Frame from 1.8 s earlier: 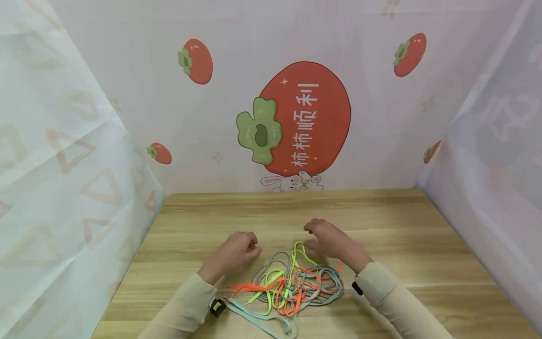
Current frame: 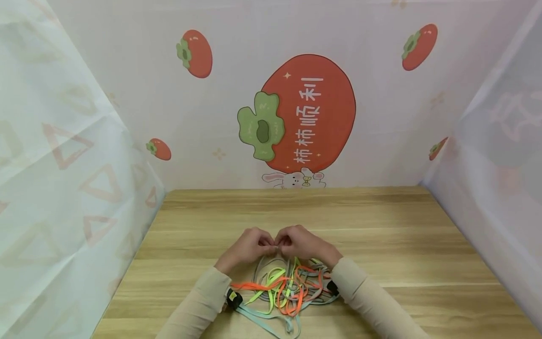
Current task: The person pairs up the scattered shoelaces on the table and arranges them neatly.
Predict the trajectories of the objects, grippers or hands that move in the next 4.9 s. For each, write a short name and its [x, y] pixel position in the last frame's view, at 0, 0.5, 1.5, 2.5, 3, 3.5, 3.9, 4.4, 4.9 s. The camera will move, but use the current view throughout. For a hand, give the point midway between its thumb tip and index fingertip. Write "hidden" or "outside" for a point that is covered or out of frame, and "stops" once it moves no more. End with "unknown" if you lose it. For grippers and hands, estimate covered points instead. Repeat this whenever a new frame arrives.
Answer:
gray shoelace: [277, 246] [278, 242] [278, 230] [278, 228] [280, 228] [279, 228] [281, 229] [286, 231] [287, 231]
left hand: [272, 250] [273, 244] [248, 236] [219, 233] [209, 232] [191, 232] [179, 232] [168, 232] [161, 231]
right hand: [273, 249] [273, 242] [299, 229] [328, 228] [344, 228] [361, 226] [376, 225] [399, 227] [409, 225]

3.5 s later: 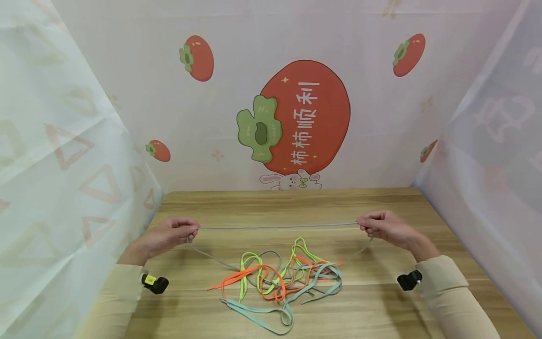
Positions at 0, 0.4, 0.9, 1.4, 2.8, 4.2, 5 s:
gray shoelace: [278, 227] [277, 228] [282, 232] [282, 233] [289, 235] stops
left hand: [191, 231] [179, 232] [168, 232] [160, 231] [164, 234] [195, 229] [246, 242]
right hand: [356, 224] [371, 223] [392, 225] [402, 224] [412, 229] [377, 225] [301, 236]

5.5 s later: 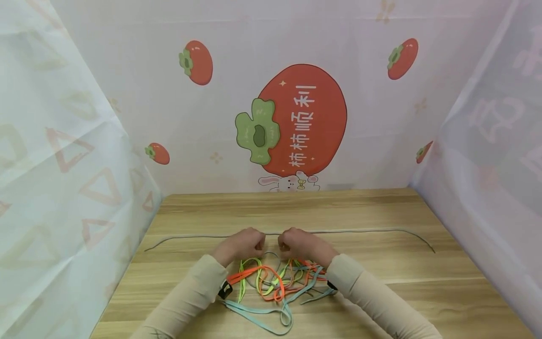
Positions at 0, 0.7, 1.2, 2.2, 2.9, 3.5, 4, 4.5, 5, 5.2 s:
gray shoelace: [271, 252] [272, 253] [272, 248] [274, 239] [273, 234] [275, 233] [282, 232] [287, 232] stops
left hand: [257, 253] [265, 254] [267, 250] [246, 246] [214, 242] [192, 241] [181, 239] [174, 239] [161, 241] [159, 243]
right hand: [280, 255] [271, 258] [268, 252] [293, 241] [323, 235] [350, 232] [376, 231] [397, 234] [404, 235] [403, 232]

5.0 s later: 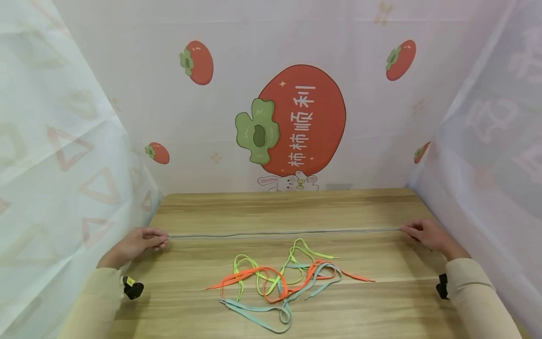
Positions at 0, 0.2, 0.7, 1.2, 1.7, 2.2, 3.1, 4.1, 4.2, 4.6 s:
neon yellow shoelace: [274, 285] [274, 285] [274, 285] [274, 285] [274, 285] [274, 285] [274, 285] [276, 278] [278, 272] [281, 258]
left hand: [161, 240] [159, 242] [158, 243] [160, 245] [161, 246] [182, 238] [243, 253] [266, 265] [269, 267] [276, 267]
right hand: [402, 234] [401, 231] [399, 231] [401, 234] [404, 234] [385, 228] [309, 242] [279, 270] [279, 270] [280, 261]

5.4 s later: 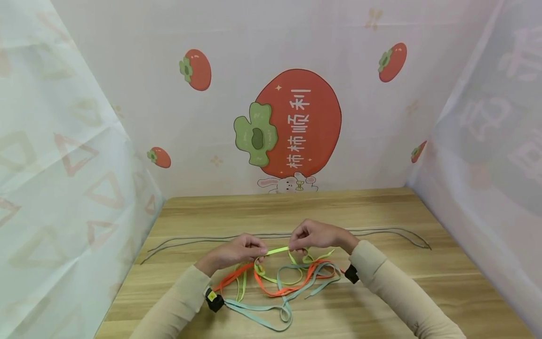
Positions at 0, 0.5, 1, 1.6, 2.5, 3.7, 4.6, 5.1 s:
neon yellow shoelace: [278, 250] [278, 247] [275, 249] [274, 247] [286, 240] [286, 227] stops
left hand: [262, 256] [247, 256] [230, 260] [211, 257] [203, 248] [195, 230] [188, 228] [217, 233]
right hand: [289, 252] [302, 248] [312, 248] [330, 244] [364, 237] [370, 225] [370, 220] [333, 224]

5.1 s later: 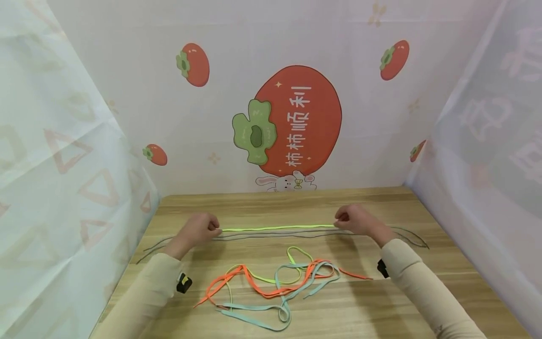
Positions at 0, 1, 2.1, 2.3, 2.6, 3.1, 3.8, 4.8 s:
neon yellow shoelace: [274, 282] [274, 282] [272, 277] [272, 272] [274, 267] [272, 258] [272, 250] [277, 245]
left hand: [215, 233] [257, 282] [261, 278] [257, 274] [251, 270] [239, 262] [227, 256] [210, 251]
right hand: [332, 224] [266, 276] [274, 282] [278, 277] [287, 273] [296, 261] [309, 253] [334, 243]

